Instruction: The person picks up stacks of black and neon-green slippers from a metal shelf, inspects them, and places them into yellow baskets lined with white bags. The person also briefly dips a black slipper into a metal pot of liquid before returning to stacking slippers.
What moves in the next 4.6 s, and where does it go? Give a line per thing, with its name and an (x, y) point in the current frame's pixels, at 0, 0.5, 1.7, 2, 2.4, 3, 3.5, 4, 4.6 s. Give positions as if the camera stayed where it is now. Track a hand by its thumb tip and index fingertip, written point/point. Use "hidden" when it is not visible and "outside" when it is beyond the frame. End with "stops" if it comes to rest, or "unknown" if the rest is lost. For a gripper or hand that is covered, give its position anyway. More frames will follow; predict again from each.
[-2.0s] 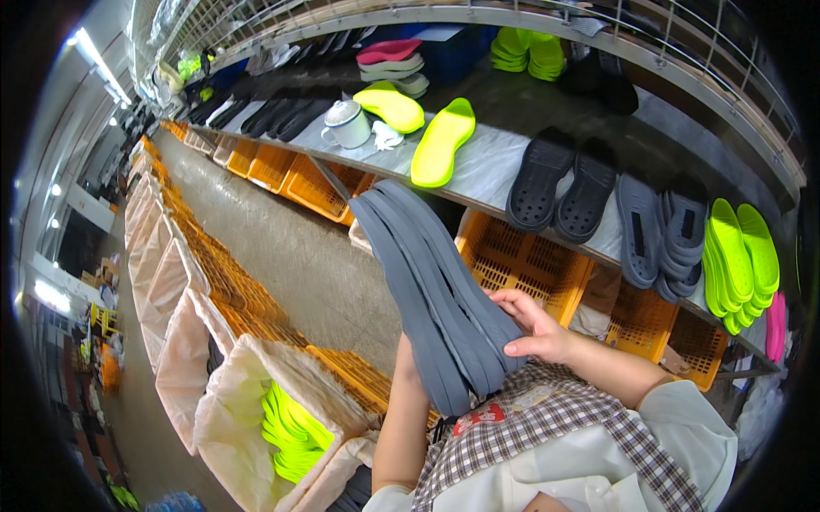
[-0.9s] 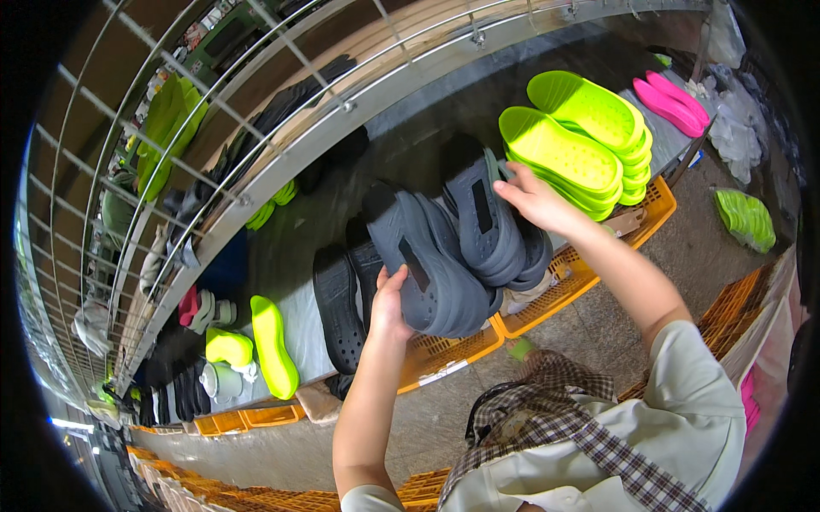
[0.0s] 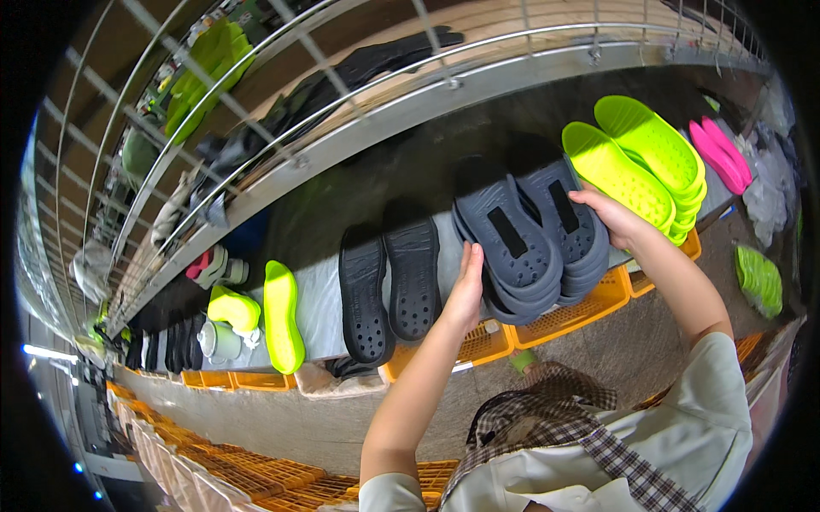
stack of gray slipper soles: (566, 220) (483, 287) stops
stack of black slipper soles: (376, 134) (376, 134) (426, 97) (433, 93) (398, 151) (307, 337) (222, 477) (232, 478) (231, 480)
left hand: (476, 246)/(478, 244) (421, 434)/(414, 411) (385, 424)/(387, 425) (384, 436)/(386, 434) (370, 448)/(368, 443) (317, 457)/(296, 428) (253, 470)/(253, 443) (268, 467)/(271, 446) (265, 470)/(265, 450)
right hand: (572, 192)/(566, 182) (493, 223)/(485, 204) (434, 99)/(462, 95) (448, 92)/(477, 88) (479, 93)/(480, 96) (386, 358)/(393, 342) (333, 488)/(286, 455) (285, 487)/(262, 438) (297, 492)/(276, 444)

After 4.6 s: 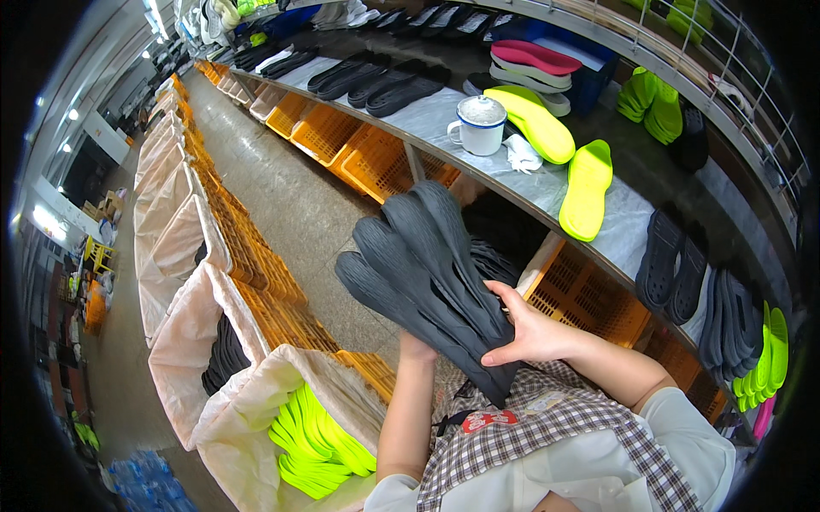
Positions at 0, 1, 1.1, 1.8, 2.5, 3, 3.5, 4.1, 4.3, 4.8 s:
stack of black slipper soles: (429, 284) (433, 266) (431, 267) (479, 312) (476, 317) (479, 322) (496, 324) (686, 277) (709, 276) (701, 279)
left hand: (413, 294)/(434, 270) (437, 302)/(440, 274) (443, 303)/(445, 274) unknown
right hand: (483, 364)/(485, 282) (487, 333)/(486, 258) (485, 327)/(491, 250) (547, 310)/(516, 278) (569, 305)/(532, 285) (539, 328)/(516, 290) (548, 333)/(526, 294) (714, 310)/(701, 292) (732, 295)/(707, 289) (726, 303)/(708, 296)

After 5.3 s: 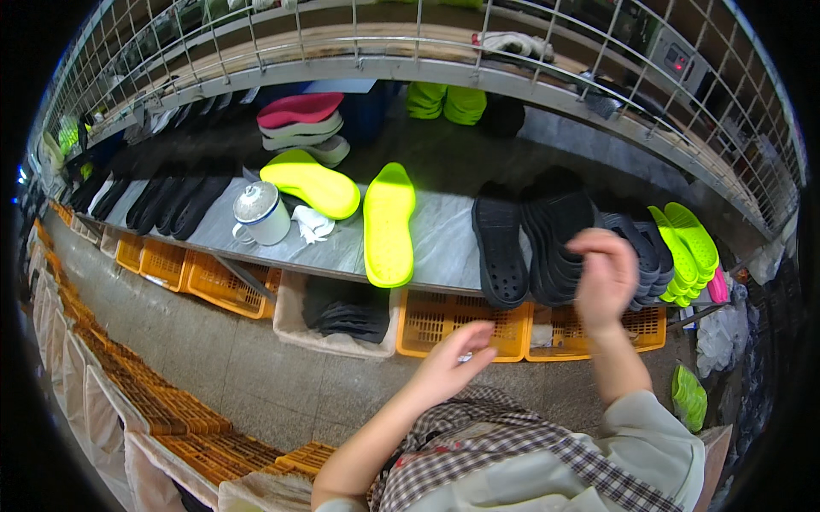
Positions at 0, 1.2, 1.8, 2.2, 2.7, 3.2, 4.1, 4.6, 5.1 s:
stack of black slipper soles: (504, 116) (531, 100) (508, 116) (464, 147) (272, 421) (235, 494) outside (243, 501) (254, 450)
left hand: (494, 354)/(489, 326) (402, 445)/(403, 442) (351, 458)/(349, 453) (339, 432)/(327, 417) (253, 432)/(257, 384) (232, 472)/(235, 428) (281, 500)/(266, 472) unknown
right hand: (589, 255)/(585, 246) (528, 110)/(527, 112) (512, 100)/(506, 105) (569, 197)/(533, 198) (412, 434)/(367, 372) (377, 494)/(312, 468) (309, 497)/(260, 458) (318, 484)/(267, 437) (325, 457)/(285, 396)

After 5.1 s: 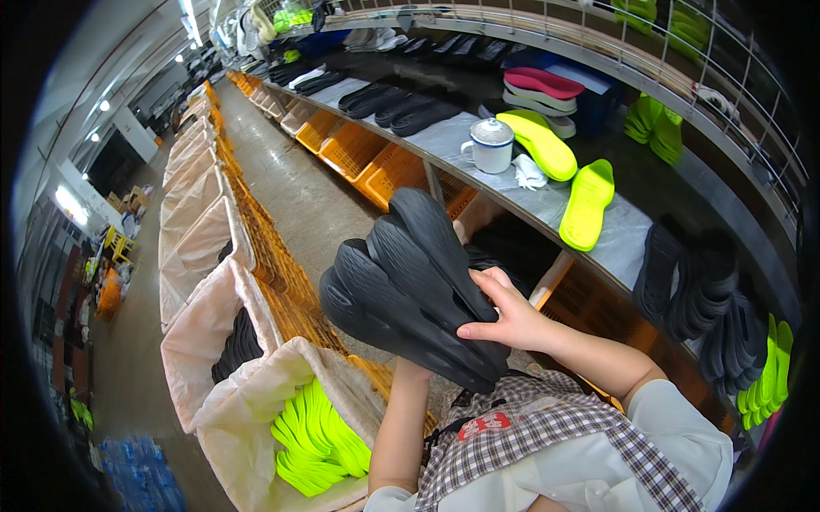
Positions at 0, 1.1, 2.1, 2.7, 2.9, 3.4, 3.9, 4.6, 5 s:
stack of black slipper soles: (702, 288) (702, 288) (702, 288) (690, 292) (680, 305) (678, 326) (678, 339) (660, 315) (473, 238)
stack of black slipper soles: (413, 292) (509, 322) (620, 274) (654, 266) (654, 261) (664, 277) (651, 291) (543, 303) (337, 359)
left hand: (421, 311)/(435, 288) (468, 309)/(495, 304) (617, 239)/(626, 259) (662, 241)/(646, 249) (664, 230)/(639, 225) (665, 245)/(650, 236) (667, 239)/(650, 234) (520, 226)/(508, 209) (271, 362)/(283, 351)
right hand: (460, 336)/(462, 271) (548, 344)/(543, 302) (640, 302)/(640, 286) (720, 223)/(720, 222) (717, 235)/(720, 231) (701, 257)/(698, 259) (694, 263)/(687, 269) (649, 237)/(628, 225) (505, 154)/(499, 166)

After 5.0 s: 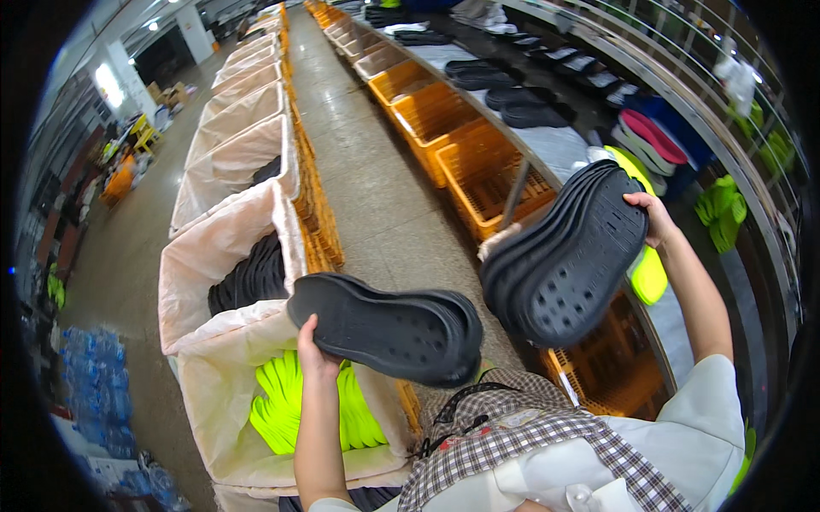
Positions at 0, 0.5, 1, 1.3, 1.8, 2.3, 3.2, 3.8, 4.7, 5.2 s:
stack of black slipper soles: (570, 256) (392, 233) (330, 189) (311, 141) (311, 85) (306, 29) (276, 33) (291, 18) (256, 39) (254, 46)
stack of black slipper soles: (387, 330) (280, 180) (330, 131) (317, 98) (263, 75) (315, 43) (310, 36) (293, 31) (256, 44) (270, 37)
left hand: (311, 315)/(325, 304) (248, 221)/(259, 213) (296, 140)/(309, 136) (297, 99)/(310, 99) (251, 79)/(256, 83) (294, 47)/(300, 52) (292, 38)/(296, 42) (284, 34)/(286, 39) (271, 37)/(271, 40) (285, 28)/(284, 32)
right hand: (626, 194)/(614, 201) (459, 188)/(442, 195) (368, 129)/(360, 141) (343, 89)/(338, 100) (339, 60)/(333, 68) (317, 24)/(315, 29) (293, 19)/(291, 24) (300, 11)/(299, 14) (257, 32)/(256, 31) (254, 40)/(251, 42)

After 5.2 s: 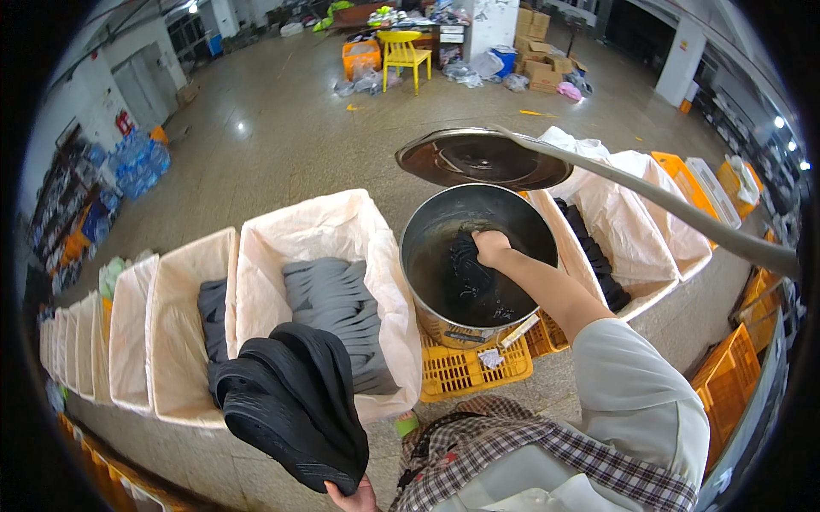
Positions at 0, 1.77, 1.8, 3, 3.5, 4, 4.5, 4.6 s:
stack of black slipper soles: (471, 262) (568, 249) (574, 251) (611, 448) (605, 434) (609, 406) (597, 408) (598, 409)
stack of black slipper soles: (295, 403) (358, 280) (360, 277) (456, 275) (460, 268) (467, 240) (416, 250) (392, 239)
left hand: (323, 480)/(330, 465) (296, 336)/(297, 320) (298, 328)/(300, 312) (457, 267)/(460, 250) (443, 255)/(447, 233) (406, 254)/(422, 216) (364, 258)/(346, 236) (338, 257)/(321, 244)
right hand: (483, 254)/(479, 239) (603, 257)/(613, 239) (608, 257)/(620, 242) (603, 485)/(591, 488) (600, 470)/(590, 474) (614, 435)/(605, 440) (604, 437)/(598, 441) (605, 440)/(599, 442)

